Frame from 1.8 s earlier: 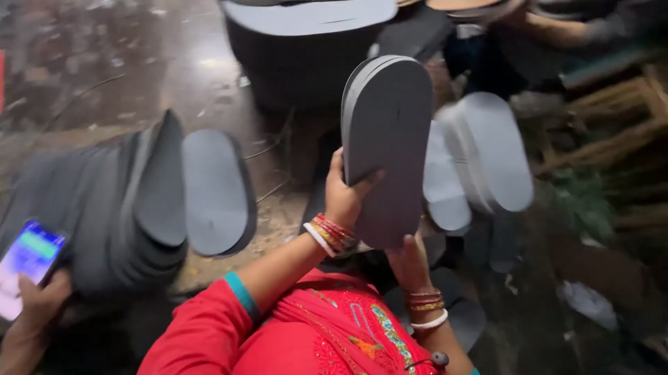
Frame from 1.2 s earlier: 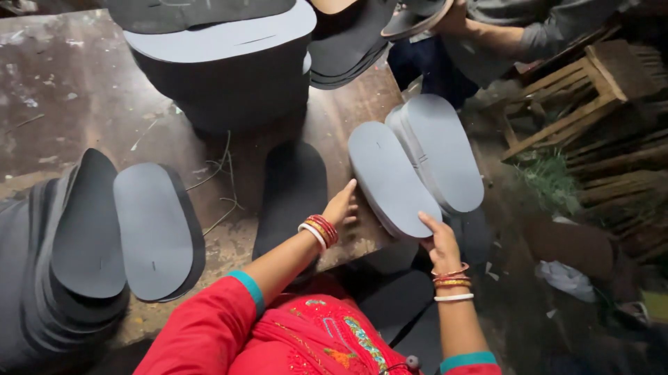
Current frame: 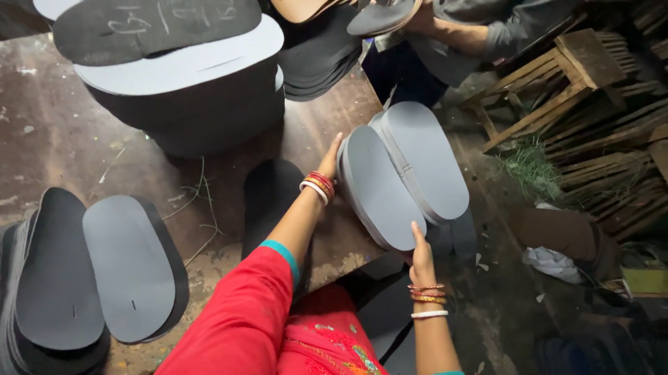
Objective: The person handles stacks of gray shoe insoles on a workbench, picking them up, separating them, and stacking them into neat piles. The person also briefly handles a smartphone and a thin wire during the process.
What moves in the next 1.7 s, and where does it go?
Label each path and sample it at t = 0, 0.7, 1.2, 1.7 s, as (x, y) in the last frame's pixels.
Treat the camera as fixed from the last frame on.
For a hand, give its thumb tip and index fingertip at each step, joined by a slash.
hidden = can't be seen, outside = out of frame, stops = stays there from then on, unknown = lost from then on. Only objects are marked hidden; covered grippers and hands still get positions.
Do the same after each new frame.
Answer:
stack of gray insoles: (380, 189) (379, 177) (421, 195) hidden
stack of black-backed gray insoles: (271, 198) (271, 198) (306, 237) (284, 212)
left hand: (336, 135)/(346, 152) (332, 157)/(326, 164) (293, 226)/(282, 229) (270, 213)/(287, 207)
right hand: (416, 226)/(404, 225) (424, 239)/(398, 236) (348, 227)/(340, 226) (233, 234)/(221, 213)

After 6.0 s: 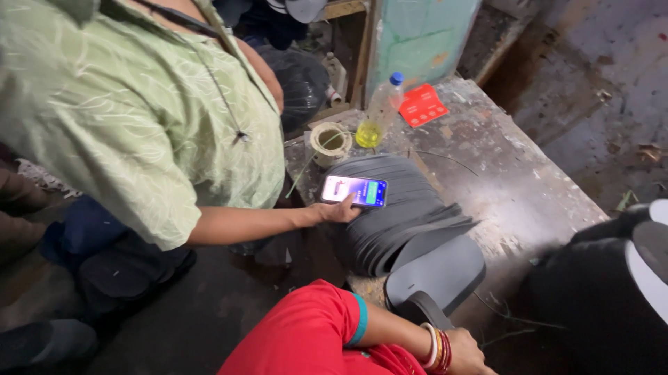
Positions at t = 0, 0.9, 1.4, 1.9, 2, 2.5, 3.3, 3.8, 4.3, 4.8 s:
stack of black-backed gray insoles: (428, 312) (602, 241) (532, 305) outside stops
bunch of gray and black insoles: (433, 271) (433, 271) (433, 271) (433, 271) (433, 271) (433, 271) (395, 231) (415, 248) outside outside
left hand: (477, 370)/outside (555, 260)/(537, 226) (355, 253)/(355, 248) (387, 285)/(389, 275) (383, 288)/(385, 279) (355, 272)/(357, 266) (347, 234)/(351, 226) (347, 226)/(355, 211) (413, 296)/(423, 276) (407, 298)/(412, 292)

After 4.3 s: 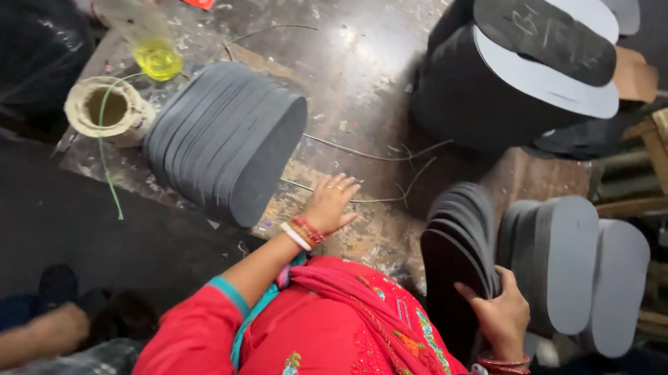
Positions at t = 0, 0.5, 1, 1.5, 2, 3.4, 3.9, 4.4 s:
bunch of gray and black insoles: (459, 266) (461, 247) (507, 221) (440, 247) stops
thin green wire: (360, 198) (360, 198) (360, 198) (360, 198) (333, 204) hidden hidden hidden
left hand: (353, 208)/(354, 183) (351, 210)/(354, 201) (300, 211)/(301, 203) (305, 214)/(306, 208) (304, 199)/(307, 188) (464, 284)/(467, 279) unknown
right hand: (460, 284)/(492, 266) (488, 243)/(480, 240) (521, 236)/(515, 226) (420, 193)/(428, 179) (359, 217)/(364, 213) unknown

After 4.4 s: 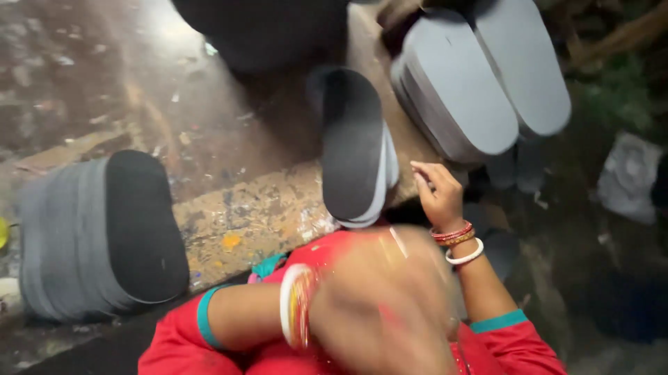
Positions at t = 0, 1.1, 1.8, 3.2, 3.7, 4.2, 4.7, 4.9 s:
bunch of gray and black insoles: (353, 146) (233, 199) (217, 199) (240, 205) (231, 207) (231, 209) (233, 206) (245, 203)
single black-backed gray insole: hidden hidden hidden (135, 257) (321, 156) (331, 154) (321, 158) (216, 189)
single gray insole: hidden hidden hidden hidden (237, 203) (240, 207) (244, 205) (257, 199)
right hand: (423, 172)/(423, 161) (251, 190)/(257, 170) (253, 189)/(252, 171) (284, 176)/(288, 145) (362, 141)/(381, 118) (370, 132)/(385, 121) (363, 128)/(381, 105) (303, 155)/(313, 128)

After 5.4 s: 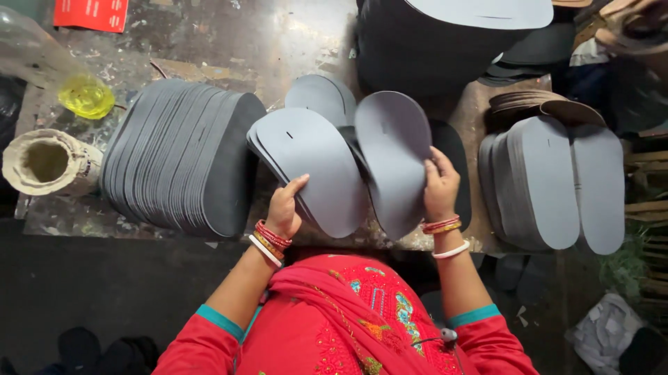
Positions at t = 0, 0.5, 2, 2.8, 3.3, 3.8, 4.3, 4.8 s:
bunch of gray and black insoles: (310, 172) (310, 170) (336, 180) (325, 170) (342, 177) (301, 176) (306, 180) (328, 179)
single gray insole: (396, 161) (455, 196) hidden hidden hidden hidden hidden hidden
single gray insole: hidden hidden hidden hidden (344, 177) (397, 165) (460, 173) (445, 184)
left hand: (302, 178)/(311, 173) (291, 178)/(302, 175) (320, 177)/(332, 176) (319, 178)/(330, 184) (331, 179)/(344, 181) (291, 177)/(305, 174) (283, 174)/(307, 169) (312, 179)/(328, 178)
right hand: (429, 161)/(429, 148) (477, 188)/(482, 184) (456, 165)/(471, 158) (378, 172)/(380, 155) (376, 173)/(390, 152) (438, 158)/(437, 141) (485, 168)/(488, 165) (371, 165)/(386, 145)

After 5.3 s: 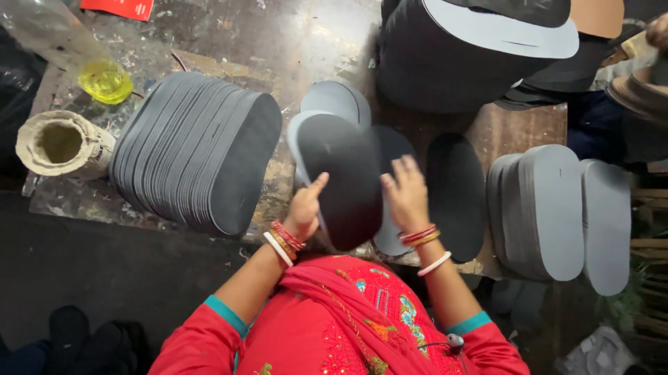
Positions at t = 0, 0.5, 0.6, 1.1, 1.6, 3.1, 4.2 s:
bunch of gray and black insoles: (336, 180) (353, 176) (356, 177) (343, 174) (341, 173) (339, 143) (319, 139)
left hand: (322, 176)/(336, 177) (338, 175)/(350, 172) (343, 175)/(355, 171) (331, 178)/(340, 167) (329, 180)/(338, 170) (329, 134)/(319, 135) (320, 144)/(314, 130)
right hand: (390, 176)/(401, 160) (425, 179)/(446, 157) (387, 180)/(406, 154) (371, 174)/(379, 157) (369, 178)/(375, 163) (383, 196)/(390, 176) (382, 172)/(395, 155)

